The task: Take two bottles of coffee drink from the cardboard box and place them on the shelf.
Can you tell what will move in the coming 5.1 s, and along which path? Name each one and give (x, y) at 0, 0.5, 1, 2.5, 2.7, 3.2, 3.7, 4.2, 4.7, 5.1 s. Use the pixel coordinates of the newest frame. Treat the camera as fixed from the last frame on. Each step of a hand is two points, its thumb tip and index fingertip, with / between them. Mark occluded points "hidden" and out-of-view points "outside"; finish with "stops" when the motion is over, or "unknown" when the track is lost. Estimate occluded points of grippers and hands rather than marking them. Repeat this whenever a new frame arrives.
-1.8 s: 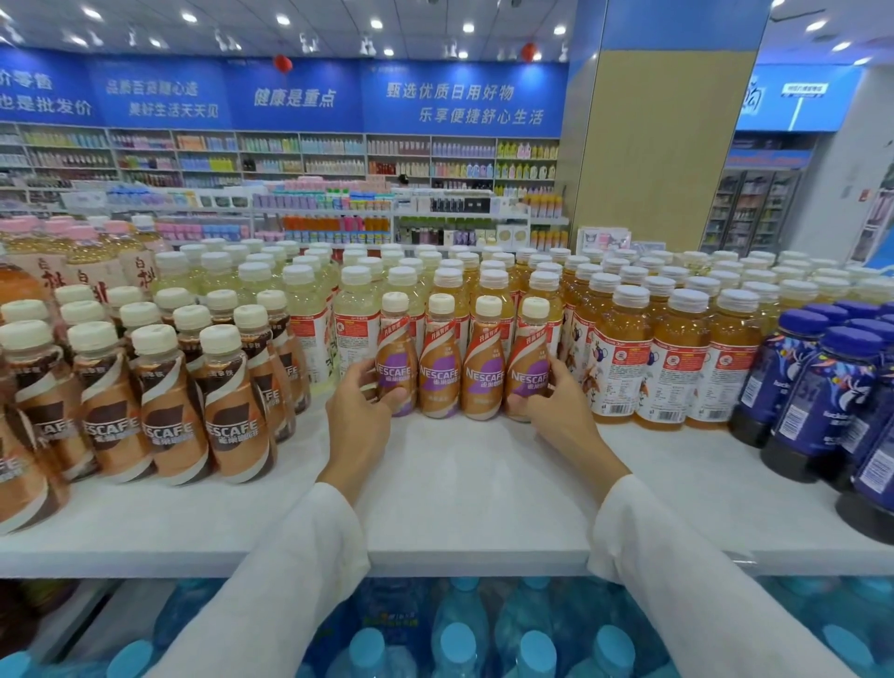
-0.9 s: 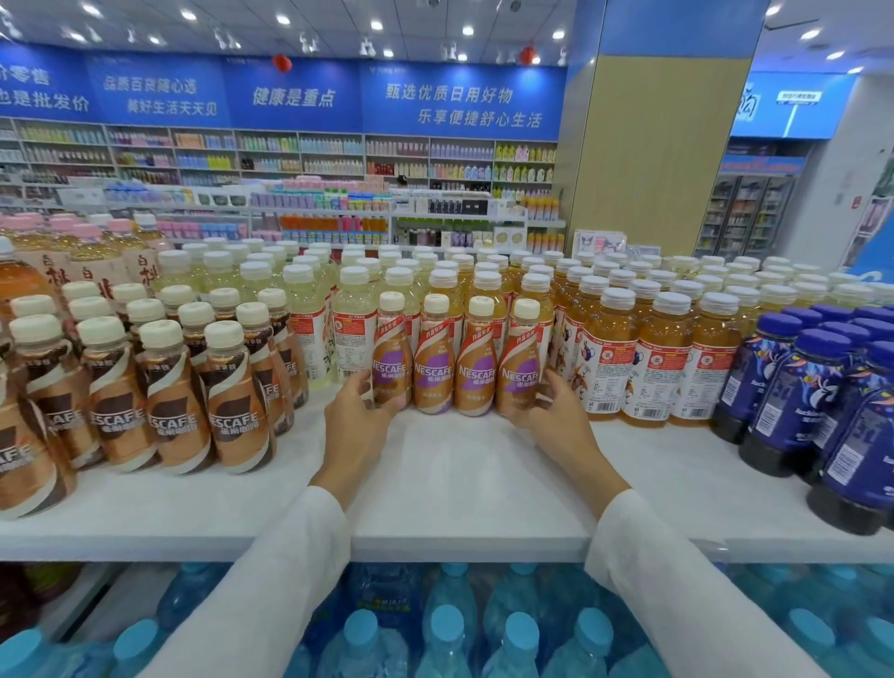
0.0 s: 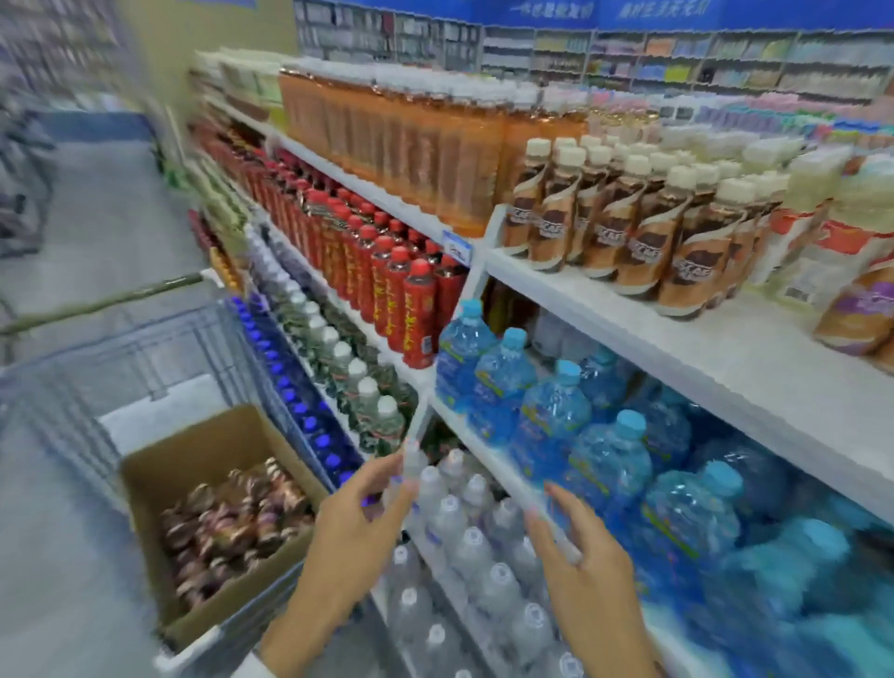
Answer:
purple-label Nescafe coffee bottle: hidden (216, 527) (216, 527) (133, 529) (130, 527) (159, 446) (278, 408) (530, 431) (846, 400) outside
purple-label Nescafe coffee bottle: hidden hidden (141, 464) (168, 479) (174, 483) (194, 416) (282, 379) (568, 433) outside outside
left hand: (413, 479)/(409, 452) (192, 574)/(186, 555) (176, 524)/(178, 531) (152, 509)/(149, 554) (148, 510)/(145, 551) (180, 456)/(177, 462) (284, 452)/(308, 436) (519, 487)/(540, 459) (874, 479)/(823, 412) outside/(886, 334)

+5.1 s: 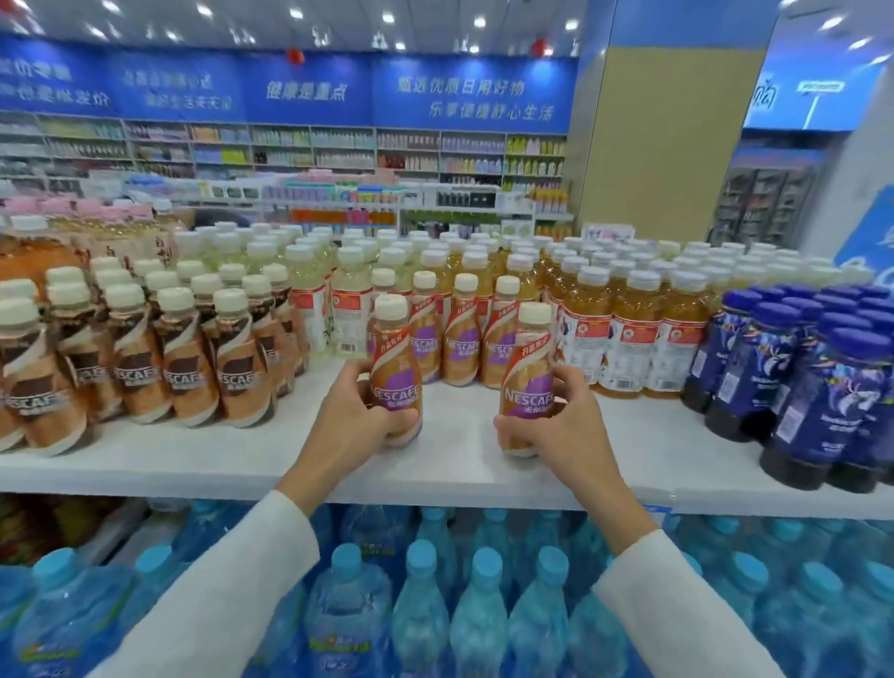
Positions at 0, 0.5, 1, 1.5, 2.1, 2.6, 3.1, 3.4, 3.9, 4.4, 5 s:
purple-label Nescafe coffee bottle: (395, 372) (393, 372) (387, 358) (388, 358) (388, 358) (384, 356) (376, 341) stops
purple-label Nescafe coffee bottle: (527, 380) (533, 386) (547, 343) (546, 341) (546, 338) (547, 337) (546, 336) (547, 337) (548, 336) (525, 342) (525, 342)
left hand: (417, 417)/(390, 370) (412, 410)/(383, 366) (404, 390)/(377, 353) (404, 390)/(375, 354) (403, 388)/(374, 354) (399, 388)/(370, 357) (395, 370)/(366, 347) (394, 369)/(367, 344) (393, 367)/(363, 343) (370, 393)/(340, 369) outside
right hand: (491, 417)/(537, 363) (512, 415)/(545, 373) (519, 366)/(552, 336) (525, 363)/(556, 331) (531, 360)/(563, 327) (530, 362)/(564, 327) (524, 363)/(553, 338) (525, 365)/(554, 339) (527, 368)/(555, 340) (516, 394)/(543, 363) outside/(312, 666)

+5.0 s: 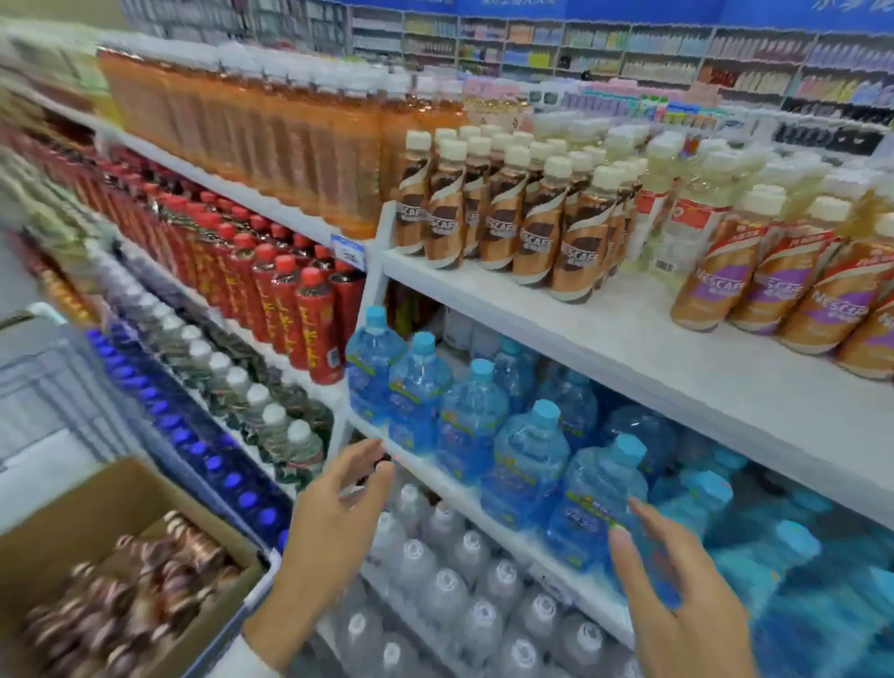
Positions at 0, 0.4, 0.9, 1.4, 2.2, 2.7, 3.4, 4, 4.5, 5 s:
purple-label Nescafe coffee bottle: hidden hidden outside outside (100, 665) outside outside (338, 475) (754, 328) (778, 329)
purple-label Nescafe coffee bottle: hidden hidden (174, 656) (174, 656) (174, 656) (161, 662) (66, 527) (431, 494) outside outside
left hand: (378, 471)/(375, 447) outside/(63, 655) outside (102, 649)/(110, 677) (94, 634)/(86, 659) outside outside (363, 477)/(361, 450) (797, 359)/(747, 292) (812, 362)/(775, 289)
right hand: (590, 526)/(600, 508) (285, 601)/(292, 584) (125, 633)/(142, 626) (145, 588)/(150, 580) (139, 609)/(147, 608) outside/(180, 651) (48, 551)/(86, 523) (408, 507)/(450, 484) (879, 414)/outside (876, 398)/outside

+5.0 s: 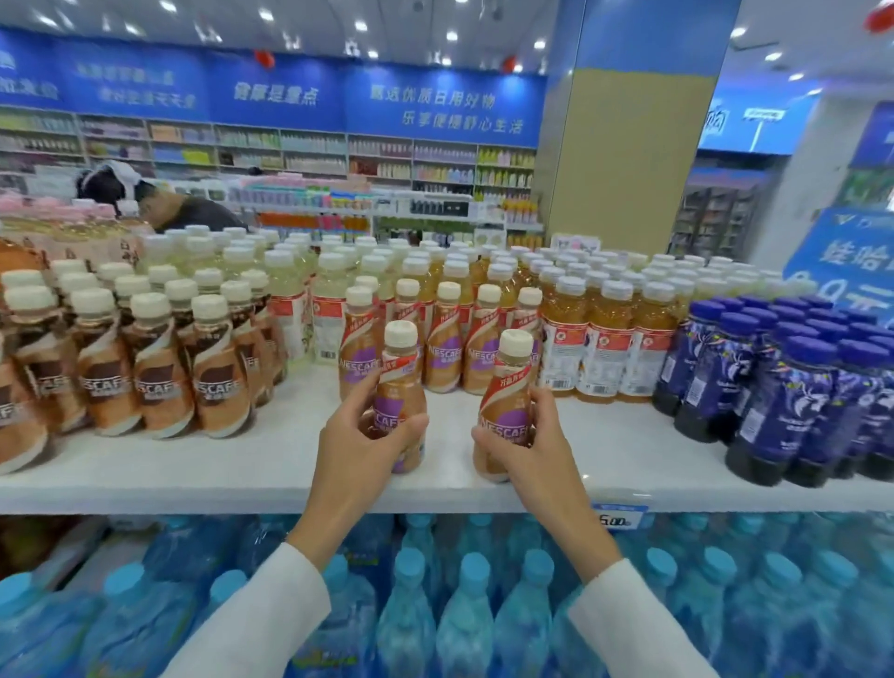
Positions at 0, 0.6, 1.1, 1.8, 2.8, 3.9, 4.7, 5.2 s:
purple-label Nescafe coffee bottle: (400, 398) (403, 372) (403, 353) (397, 347) (394, 343) (421, 345) stops
purple-label Nescafe coffee bottle: (504, 407) (473, 387) (452, 360) stops
left hand: (427, 418)/(388, 365) (431, 424)/(395, 393) (427, 394)/(386, 374) (419, 381)/(383, 367) (414, 382)/(380, 371) (399, 413)/(377, 403) outside unknown
right hand: (472, 427)/(510, 385) (453, 433)/(481, 393) (439, 396)/(467, 362) (431, 392)/(461, 367) (432, 385)/(460, 360) (448, 436)/(473, 401) outside outside

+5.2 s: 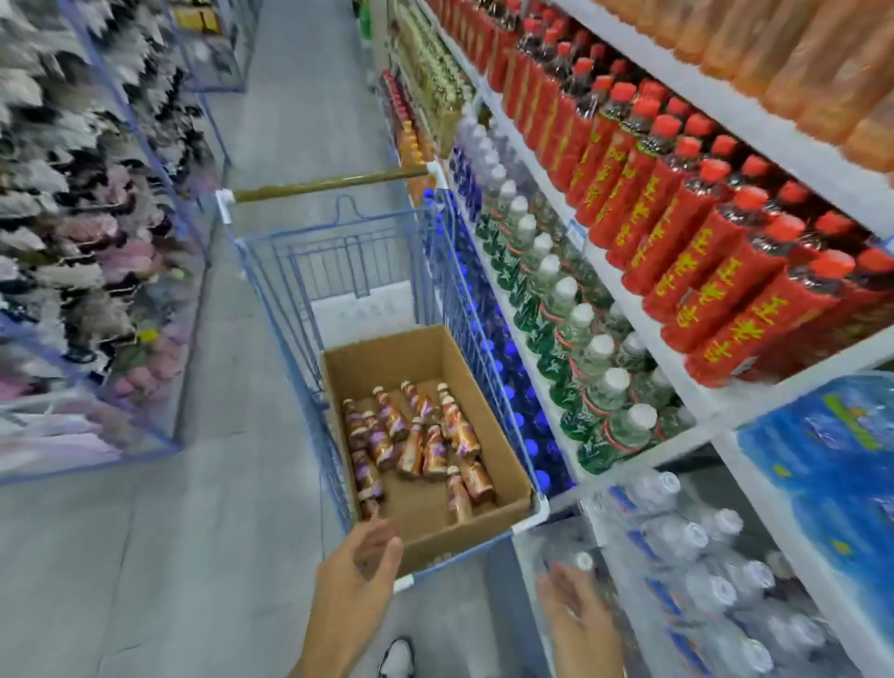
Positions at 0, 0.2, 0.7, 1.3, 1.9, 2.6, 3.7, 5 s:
purple-label Nescafe coffee bottle: (370, 509) (370, 509) (376, 508) (387, 506) (372, 478) (468, 448) hidden hidden
purple-label Nescafe coffee bottle: (460, 496) (460, 496) (460, 496) (460, 496) (449, 490) (557, 466) hidden hidden
left hand: (399, 540)/(398, 530) (389, 520)/(387, 510) (399, 495)/(390, 513) (409, 503)/(382, 503) (388, 467)/(366, 466) (495, 473)/(482, 441) unknown
right hand: (525, 588)/(536, 569) (499, 541)/(507, 530) (489, 472)/(489, 463) (458, 453)/(460, 450) (436, 514)/(460, 505) (553, 481)/(558, 478) unknown

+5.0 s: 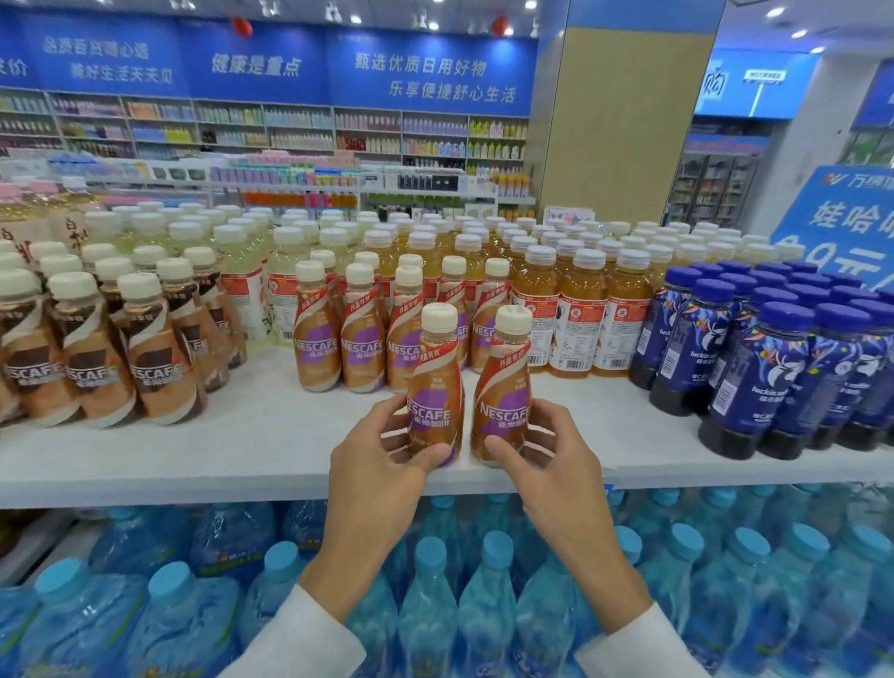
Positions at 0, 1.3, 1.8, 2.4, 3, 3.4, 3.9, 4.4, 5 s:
purple-label Nescafe coffee bottle: (436, 387) (455, 331) (455, 329) (456, 332) (446, 345) hidden hidden hidden hidden
purple-label Nescafe coffee bottle: (503, 387) (499, 334) (498, 333) (499, 334) (494, 349) hidden hidden hidden hidden
left hand: (453, 439)/(413, 389) (471, 373)/(429, 353) (469, 370)/(428, 348) (473, 375)/(427, 360) (258, 641)/(250, 611) outside unknown
right hand: (485, 435)/(520, 398) (480, 371)/(512, 354) (482, 369)/(512, 350) (480, 372)/(514, 348) (391, 601)/(390, 576) outside unknown

